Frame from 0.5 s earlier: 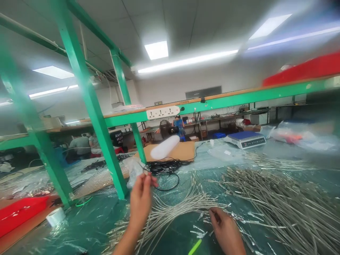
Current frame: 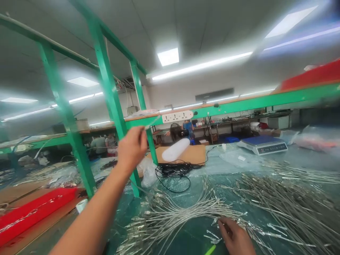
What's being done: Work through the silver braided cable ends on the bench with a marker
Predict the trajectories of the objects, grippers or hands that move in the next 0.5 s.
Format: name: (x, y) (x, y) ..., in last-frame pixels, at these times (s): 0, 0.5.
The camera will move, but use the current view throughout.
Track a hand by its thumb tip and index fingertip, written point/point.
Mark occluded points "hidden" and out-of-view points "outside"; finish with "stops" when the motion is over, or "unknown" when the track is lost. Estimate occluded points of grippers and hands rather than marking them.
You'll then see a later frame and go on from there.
right hand: (219, 220)/(217, 223) (214, 205)/(212, 215)

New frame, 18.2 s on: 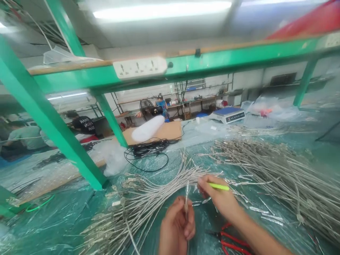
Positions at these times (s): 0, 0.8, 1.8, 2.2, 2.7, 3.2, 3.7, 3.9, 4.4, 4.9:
neon green marker-like tool: (217, 186) (213, 194) (216, 192) (218, 188) (217, 192) (216, 195) (216, 195) (217, 196) (214, 200) (216, 202)
single silver braided cable: (186, 197) (190, 199) (186, 191) (193, 192) (180, 186) (182, 189) (183, 189) stops
left hand: (183, 198)/(190, 204) (192, 203)/(193, 210) (188, 199)/(192, 206) (193, 201)/(196, 209) (182, 195)/(185, 193) (183, 197)/(189, 196) (184, 198)/(188, 195) (185, 198)/(189, 193) (186, 199)/(191, 200) (187, 198)/(190, 194)
right hand: (199, 180)/(202, 190) (193, 193)/(199, 199) (197, 184)/(193, 188) (200, 181)/(201, 189) (198, 186)/(191, 183) (195, 191)/(189, 194) (197, 192)/(191, 197) (197, 191)/(191, 198) (194, 196)/(189, 203) (195, 201)/(190, 211)

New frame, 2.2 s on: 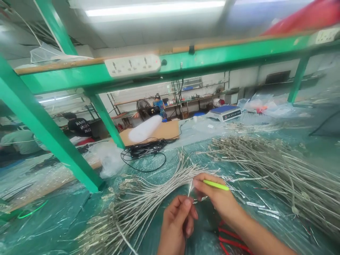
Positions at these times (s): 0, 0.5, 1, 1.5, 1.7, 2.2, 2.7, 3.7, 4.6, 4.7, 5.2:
neon green marker-like tool: (214, 185) (212, 188) (212, 191) (212, 192) (213, 192) (210, 197) (212, 198) (211, 198) (213, 195) (213, 195) (213, 190)
single silver braided cable: (190, 190) (176, 185) (178, 187) (180, 188) (180, 188) (181, 189) (181, 190) (180, 189) (182, 190) (183, 189) (184, 191)
left hand: (190, 199)/(192, 207) (178, 193)/(182, 191) (180, 195)/(186, 194) (180, 196)/(185, 193) (181, 196)/(185, 191) (183, 197)/(188, 198) (183, 196)/(187, 192) (182, 197)/(187, 193) (184, 197)/(189, 199) (184, 198)/(189, 198) (185, 198)/(190, 209)
right hand: (196, 179)/(198, 186) (194, 183)/(187, 181) (192, 188)/(185, 192) (193, 189)/(187, 195) (193, 189)/(188, 196) (190, 193)/(185, 201) (191, 198)/(186, 208) (190, 194)/(186, 201) (192, 191)/(189, 200) stops

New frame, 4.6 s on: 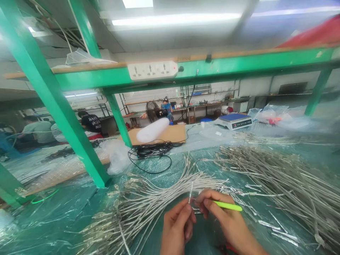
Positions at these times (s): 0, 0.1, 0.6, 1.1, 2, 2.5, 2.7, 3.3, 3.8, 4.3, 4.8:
neon green marker-like tool: (225, 205) (226, 205) (225, 200) (227, 199) (231, 196) (224, 222) (226, 222) (222, 210) (227, 228) (226, 225) (226, 226)
left hand: (193, 204)/(197, 206) (193, 205)/(197, 206) (193, 205)/(198, 218) (193, 205)/(199, 211) (191, 204)/(197, 203) (194, 204)/(193, 198) (195, 205)/(194, 199) (195, 205)/(194, 198) (184, 201)/(192, 202) (192, 203)/(197, 212) (192, 204)/(196, 216)
right hand: (202, 198)/(198, 208) (202, 199)/(199, 209) (203, 199)/(199, 207) (205, 199)/(201, 206) (209, 196)/(205, 201) (201, 210)/(197, 218) (202, 210)/(198, 217) (204, 199)/(201, 203) (203, 215)/(197, 221) (202, 212)/(197, 219) (203, 212)/(197, 219)

